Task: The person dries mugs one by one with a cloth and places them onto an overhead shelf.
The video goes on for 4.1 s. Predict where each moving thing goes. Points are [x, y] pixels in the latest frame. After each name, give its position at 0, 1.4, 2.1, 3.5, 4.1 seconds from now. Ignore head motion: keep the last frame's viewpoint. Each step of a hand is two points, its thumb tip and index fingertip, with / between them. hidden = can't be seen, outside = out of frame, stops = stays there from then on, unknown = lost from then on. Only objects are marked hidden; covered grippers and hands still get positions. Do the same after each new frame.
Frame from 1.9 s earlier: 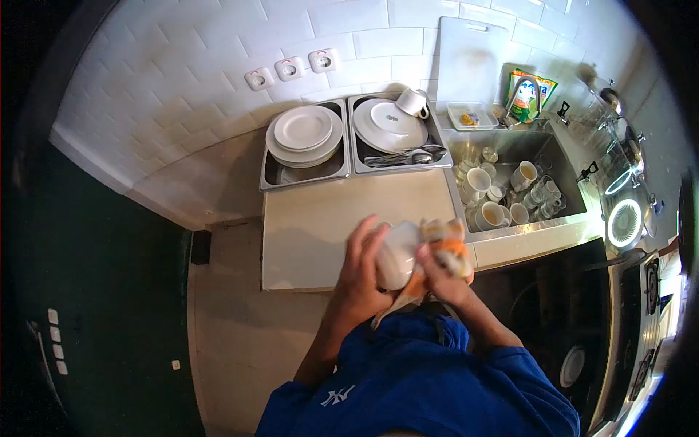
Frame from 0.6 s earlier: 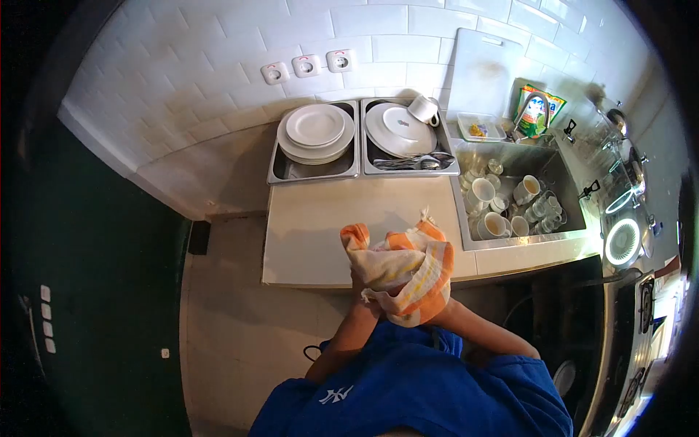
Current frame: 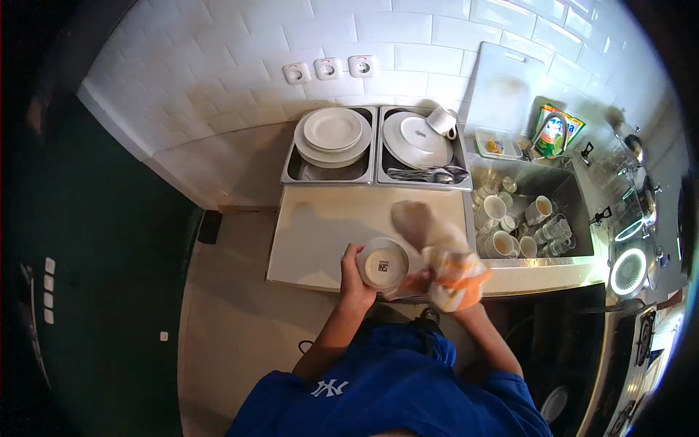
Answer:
white ceramic mug: [383, 264] [424, 207] [486, 208] hidden hidden
left hand: [356, 244]/[368, 244] [432, 229]/[422, 212] [502, 249]/[477, 181] [425, 255]/[422, 209] [414, 249]/[412, 208]
right hand: [418, 281]/[422, 265] [443, 215]/[426, 193] [517, 208]/[500, 190] unknown

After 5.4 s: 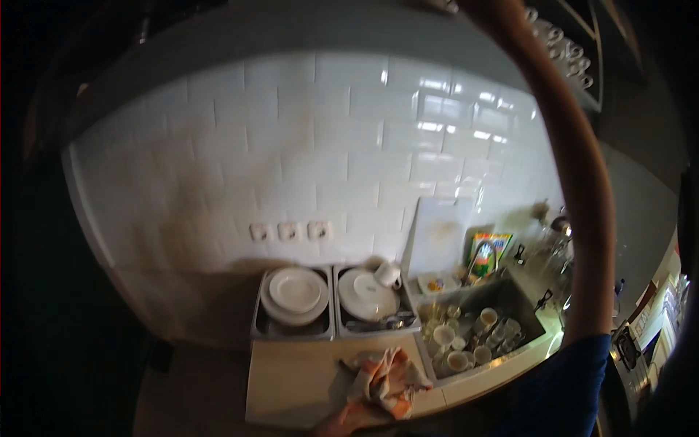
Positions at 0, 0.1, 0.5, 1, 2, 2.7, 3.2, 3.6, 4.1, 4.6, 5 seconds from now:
white ceramic mug: [388, 274] [388, 274] [388, 274] [388, 273] [393, 270] [420, 344] [430, 366] [442, 352] [415, 367] [361, 391] [370, 386]
orange and white cloth: [388, 382] [388, 382] [400, 374] [405, 363] [403, 362] [426, 376] [423, 403] [412, 385] [402, 346] [385, 365] [401, 376]
right hand: outside [458, 10]/outside [394, 270]/[403, 261] [381, 275]/[393, 261] [392, 273]/[398, 261] [423, 347]/[418, 326] [434, 361]/[424, 353] [452, 336]/[437, 338] [426, 346]/[404, 355] [392, 380]/[391, 374] [405, 365]/[388, 367]

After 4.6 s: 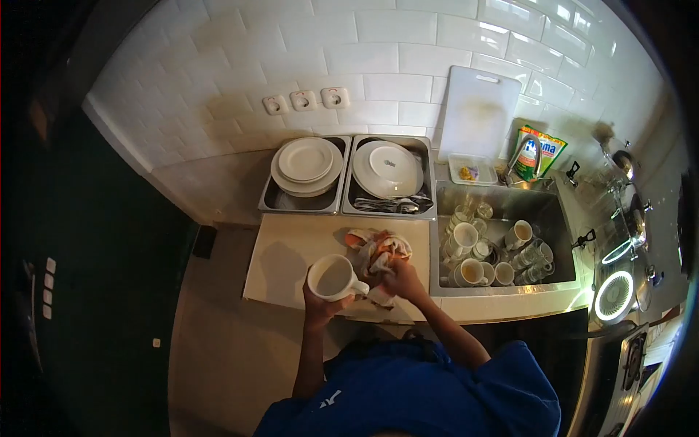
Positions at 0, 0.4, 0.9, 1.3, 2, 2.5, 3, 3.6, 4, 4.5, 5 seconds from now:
white ceramic mug: [332, 280] [343, 276] [362, 279] [367, 285] [361, 270] [382, 284] [379, 282] [398, 303] [410, 310] [399, 244] [405, 281]
orange and white cloth: [379, 255] [378, 274] [394, 271] [401, 263] [392, 261] [405, 261] [400, 260] [402, 266] [412, 263] [408, 200] [326, 229]
left hand: [351, 294]/[334, 266] [367, 289]/[342, 260] [381, 304]/[355, 264] [391, 315]/[356, 264] [399, 302]/[358, 266] [354, 264]/[339, 244] [360, 261]/[361, 257] [356, 266]/[376, 281] [403, 308]/[410, 320] [397, 307]/[390, 292] [275, 251]/[308, 219]
right hand: [382, 274]/[385, 267] [385, 261]/[369, 259] [391, 271]/[388, 254] [397, 268]/[394, 248] [373, 301]/[381, 251] [407, 279]/[391, 244] [394, 281]/[394, 243] [422, 312]/[393, 272] [429, 326]/[398, 298] [422, 273]/[393, 218] [421, 278]/[401, 253]

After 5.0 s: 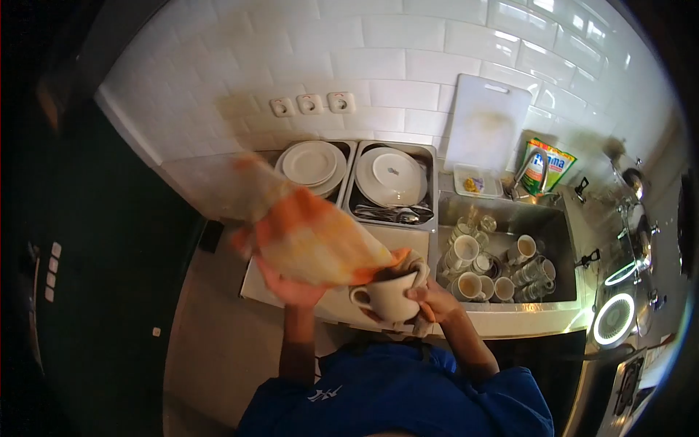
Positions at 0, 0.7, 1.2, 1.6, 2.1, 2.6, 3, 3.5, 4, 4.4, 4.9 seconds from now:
white ceramic mug: [391, 295] [396, 292] [396, 302] [400, 309] [393, 307] [386, 274] [342, 254] [319, 247] [306, 255] [319, 228] [218, 227]
orange and white cloth: [315, 238] [414, 321] [394, 312] [392, 320] [383, 325] [375, 309] [365, 288] [358, 263] [369, 268] [342, 245] [342, 245]
left hand: [264, 257]/[297, 227] [405, 321]/[373, 268] [399, 312]/[376, 283] [375, 304]/[370, 286] [352, 292]/[356, 282] [336, 227]/[337, 220] [315, 252]/[325, 233] [279, 239]/[296, 228] [257, 246]/[287, 230] [292, 255]/[282, 217] [307, 316]/[241, 18]
right hand: [407, 294]/[390, 266] [407, 312]/[399, 265] [386, 330]/[403, 280] [398, 333]/[406, 286] [401, 316]/[397, 281] [410, 267]/[385, 252] [369, 236]/[358, 228] [375, 219]/[365, 214] [366, 273]/[375, 245] [342, 279]/[394, 179] [415, 230]/[381, 48]

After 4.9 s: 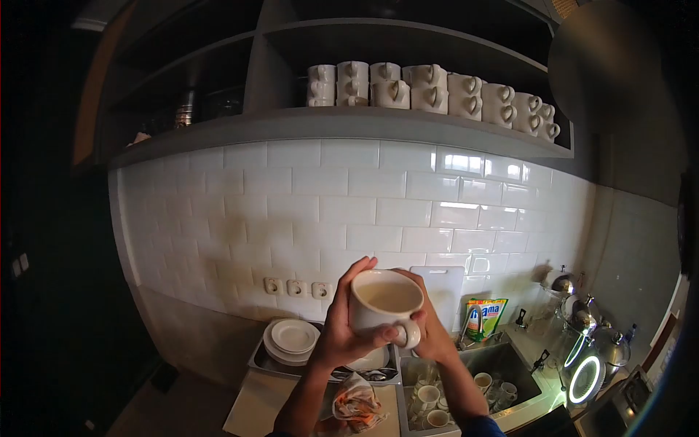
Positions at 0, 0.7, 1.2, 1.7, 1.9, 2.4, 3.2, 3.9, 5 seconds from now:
white ceramic mug: [384, 308] [369, 106] [388, 53] [390, 62] [391, 64] [388, 71] [389, 73] [386, 77] hidden
left hand: [395, 328]/[369, 264] [385, 104]/[346, 74] [364, 75]/[354, 72] [383, 103]/[373, 112] [383, 107]/[372, 117] [381, 112]/[377, 111] [375, 120]/[370, 104] [341, 233]/[333, 192] [341, 417]/[339, 405]
right hand: [412, 310]/[396, 277] [391, 107]/[404, 121] [393, 44]/[407, 53] [394, 57]/[406, 60] [392, 59]/[404, 59] [392, 62]/[403, 62] [386, 65]/[407, 65] [391, 106]/[401, 94] [456, 423]/[456, 419]

